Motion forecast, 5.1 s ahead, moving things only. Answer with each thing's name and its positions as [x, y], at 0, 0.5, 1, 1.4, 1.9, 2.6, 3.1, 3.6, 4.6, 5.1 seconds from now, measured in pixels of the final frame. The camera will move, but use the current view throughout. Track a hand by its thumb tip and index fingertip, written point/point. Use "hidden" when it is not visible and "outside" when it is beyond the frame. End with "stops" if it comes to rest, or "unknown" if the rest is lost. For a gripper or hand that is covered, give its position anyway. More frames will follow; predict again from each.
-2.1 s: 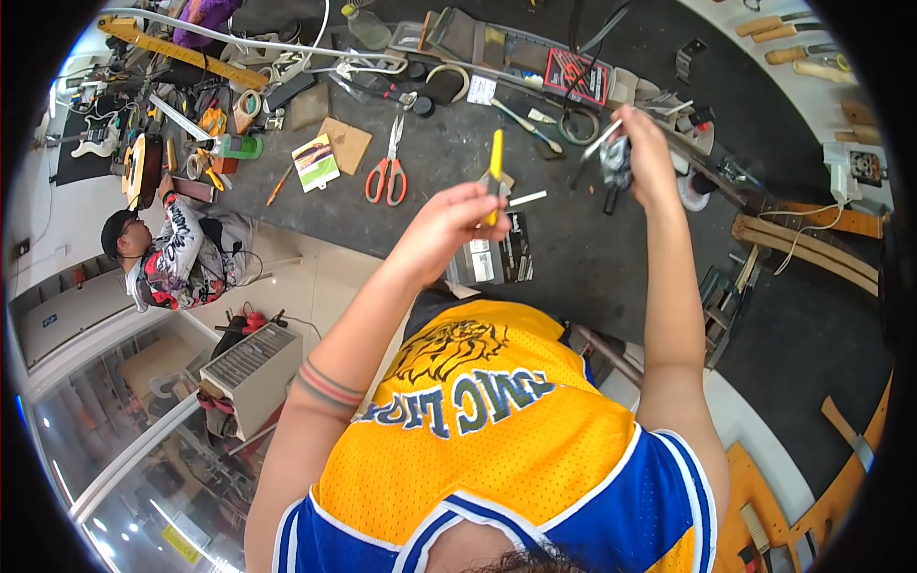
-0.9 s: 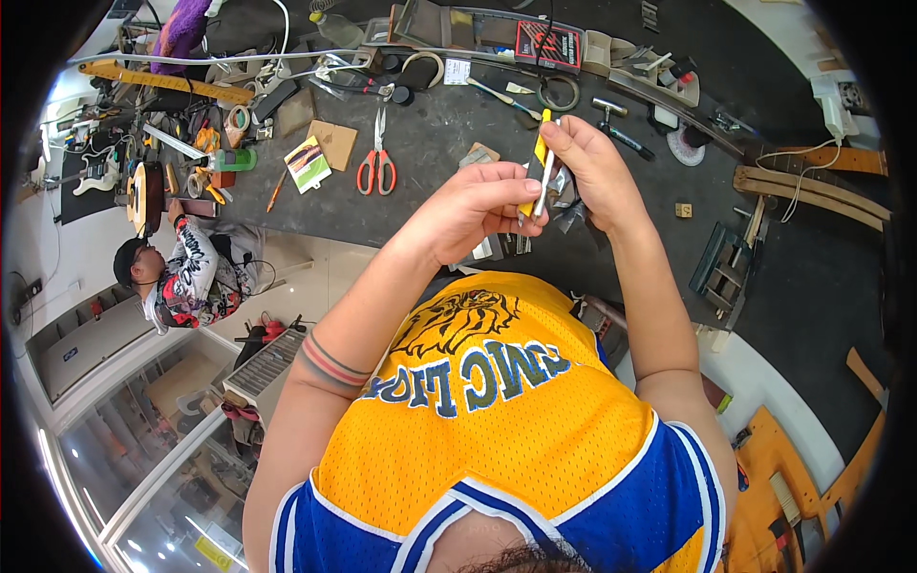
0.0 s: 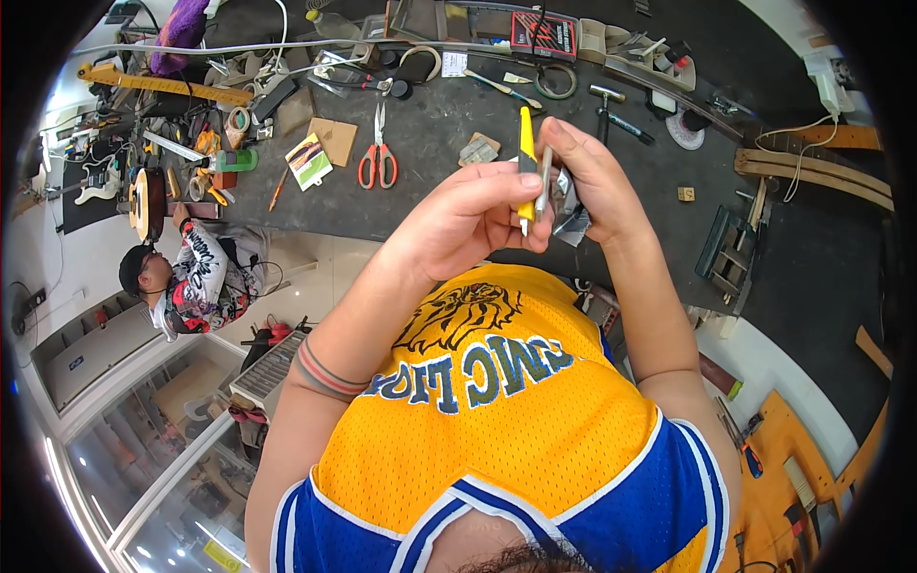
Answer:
yellow and black utility knife: [527, 166] [495, 188] [441, 145] [438, 165] [467, 196] [462, 198] [459, 210] [474, 251] [546, 173] [546, 141]
silver metal craft knife: [545, 179] [551, 193] [490, 154] [476, 195] [501, 199] [501, 226] [503, 228] [508, 228] [530, 185] [503, 218]
small crumpled silvery plastic bag: [567, 211] [582, 239] [539, 262] [545, 264] [528, 246] [543, 273] [564, 277] [583, 245] [572, 188] [533, 252]
left hand: [525, 167]/[546, 181] [510, 231]/[526, 234] [467, 146]/[484, 139] [468, 167]/[487, 175] [500, 211]/[503, 212] [495, 222]/[503, 227] [495, 232]/[506, 232] [492, 247]/[491, 230] [526, 185]/[520, 177] [502, 221]/[498, 213]
right hand: [550, 113]/[532, 141] [565, 149]/[563, 158] [526, 185]/[527, 178] [513, 193]/[504, 165] [521, 171]/[502, 171] [534, 182]/[509, 181] [545, 185]/[529, 182] [594, 166]/[589, 168] [571, 152]/[567, 154] [517, 200]/[524, 224]

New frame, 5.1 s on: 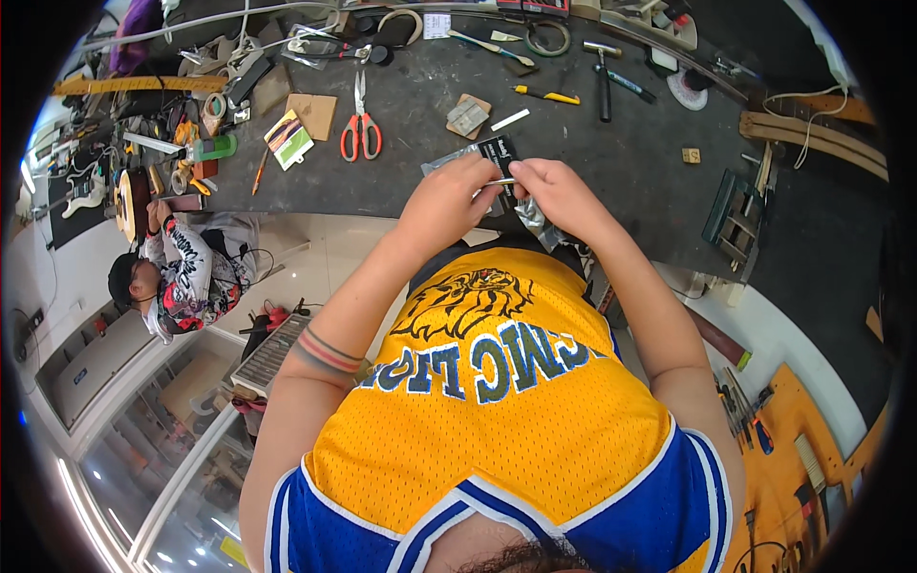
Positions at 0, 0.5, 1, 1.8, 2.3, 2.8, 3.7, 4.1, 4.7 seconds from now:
silver metal craft knife: [499, 182] [490, 188] [500, 187] [488, 202] [493, 219] [498, 204] [500, 213] [496, 216] [498, 190]
small crumpled silvery plastic bag: [533, 218] [537, 232] [540, 235] [530, 256] [529, 268] [543, 270] [534, 276] [521, 284] [528, 255]
left hand: [498, 185]/[493, 177] [485, 193]/[477, 189] [478, 188]/[470, 185] [473, 189]/[484, 204] [475, 202]/[491, 216] [478, 204]/[479, 206] [480, 210]/[486, 214] [480, 219]/[485, 232] [473, 206]/[500, 232]
right hand: [514, 163]/[522, 188] [507, 188]/[508, 174] [511, 193]/[509, 175] [502, 207]/[498, 189] [501, 225]/[500, 208] [520, 209]/[512, 189] [510, 223]/[508, 204] [500, 226]/[507, 189] [518, 177]/[523, 159]

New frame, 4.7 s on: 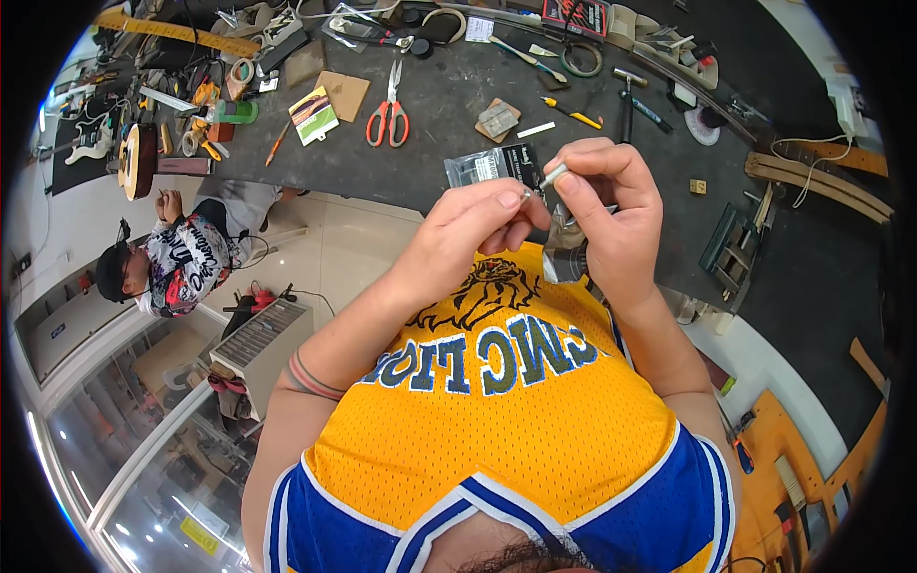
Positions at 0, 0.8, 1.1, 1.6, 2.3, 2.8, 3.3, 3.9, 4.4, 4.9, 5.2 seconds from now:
silver metal craft knife: [545, 182] [548, 190] [556, 189] [551, 201] [565, 210] [547, 237] [530, 240] [519, 198] [515, 187] stops
small crumpled silvery plastic bag: [565, 246] [570, 242] [576, 244] [586, 249] [587, 262] [654, 238] [618, 213] [598, 201] [630, 216] stops
left hand: [521, 192]/[538, 223] [537, 180]/[548, 205] [547, 194]/[543, 202] [562, 192]/[550, 185] [544, 199]/[552, 237] [540, 240]/[553, 250] [518, 239]/[527, 230] [506, 194]/[520, 202] [514, 192]/[521, 188] stops
right hand: [564, 174]/[572, 158] [563, 188]/[574, 175] [573, 186]/[584, 178] [585, 187]/[595, 181] [589, 200]/[590, 183] [550, 245]/[552, 229] [534, 249]/[537, 227] [598, 161]/[601, 152] [588, 145]/[595, 146] [585, 146]/[591, 144] [583, 145]/[587, 139]

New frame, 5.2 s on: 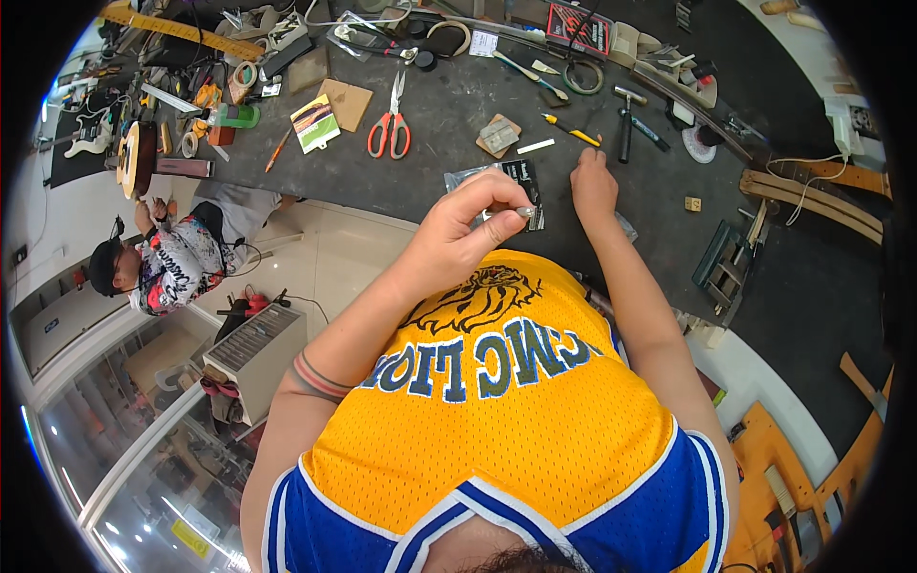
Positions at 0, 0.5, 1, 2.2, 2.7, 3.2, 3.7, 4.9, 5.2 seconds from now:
silver metal craft knife: [516, 212] [527, 196] [560, 258] [678, 277] [690, 242] [703, 217] [701, 202] [698, 216] [692, 215]
small crumpled silvery plastic bag: [625, 226] [581, 200] [608, 313] [691, 357] [704, 320] [712, 287] [713, 284] [698, 284] [689, 287]
left hand: [518, 217]/[523, 211] [527, 204]/[528, 199] [553, 274]/[560, 253] [660, 278]/[674, 262] [673, 248]/[684, 229] [688, 225]/[694, 203] [691, 215]/[687, 197] [698, 222]/[690, 231] [696, 229]/[683, 226]
right hand: [581, 163]/[585, 157] [586, 157]/[583, 150] [621, 235]/[617, 227] [717, 279]/[712, 263] [727, 241]/[720, 229] [728, 218]/[728, 210] [723, 209]/[716, 189] [701, 219]/[692, 197] [699, 217]/[692, 202]

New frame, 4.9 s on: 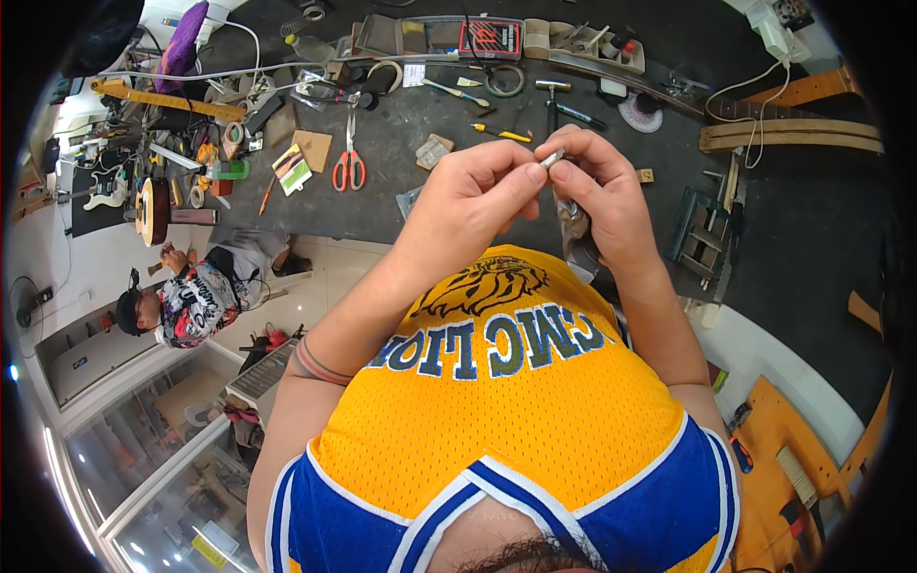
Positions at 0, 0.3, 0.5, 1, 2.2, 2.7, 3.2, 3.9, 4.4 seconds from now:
silver metal craft knife: [547, 162] [543, 163] [540, 169] [543, 168] [515, 253] [514, 236] [515, 237] [517, 265] [517, 260]
left hand: [538, 165]/[547, 180] [543, 174]/[539, 177] [541, 173]/[542, 180] [535, 176]/[536, 193] [509, 255]/[496, 263] [479, 250]/[492, 237] [501, 243]/[502, 232] [514, 265]/[510, 294] [512, 269]/[503, 274]
right hand: [554, 164]/[539, 146] [551, 162]/[546, 152] [552, 161]/[543, 152] [552, 165]/[542, 158] [527, 251]/[536, 251] [521, 240]/[528, 241] [527, 243]/[533, 233] [529, 268]/[545, 260] [526, 262]/[543, 259]

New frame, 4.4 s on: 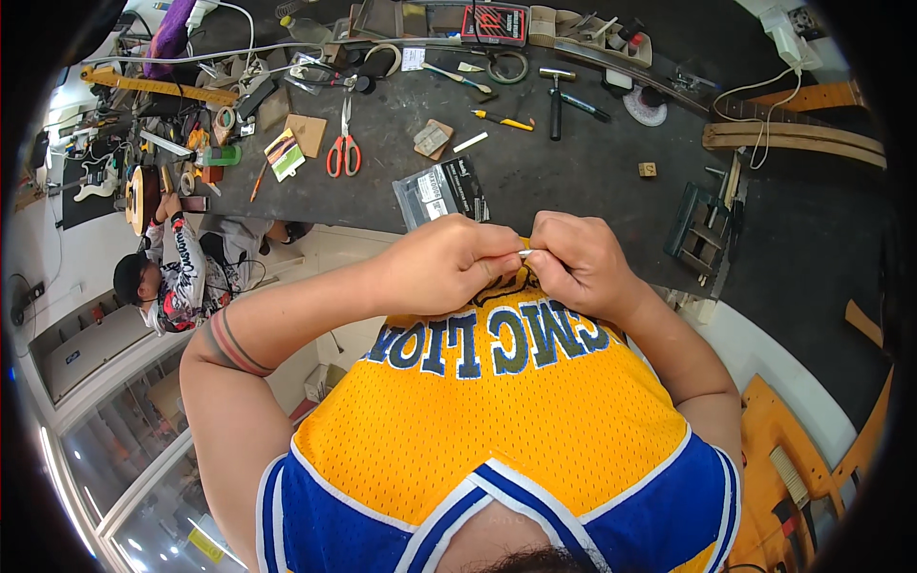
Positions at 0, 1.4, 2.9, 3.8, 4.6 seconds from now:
silver metal craft knife: [523, 254] [524, 227] [518, 244] [569, 46] [561, 60]
small crumpled silvery plastic bag: hidden [647, 215] hidden [590, 74] [584, 95]
left hand: [518, 263]/[507, 267] [504, 237]/[513, 222] [508, 247]/[534, 228] [482, 229]/[475, 193] [414, 283]/[551, 147]
right hand: [532, 256]/[549, 254] [553, 222]/[557, 212] [521, 249]/[527, 231] [582, 28]/[577, 36] [584, 44]/[578, 48]

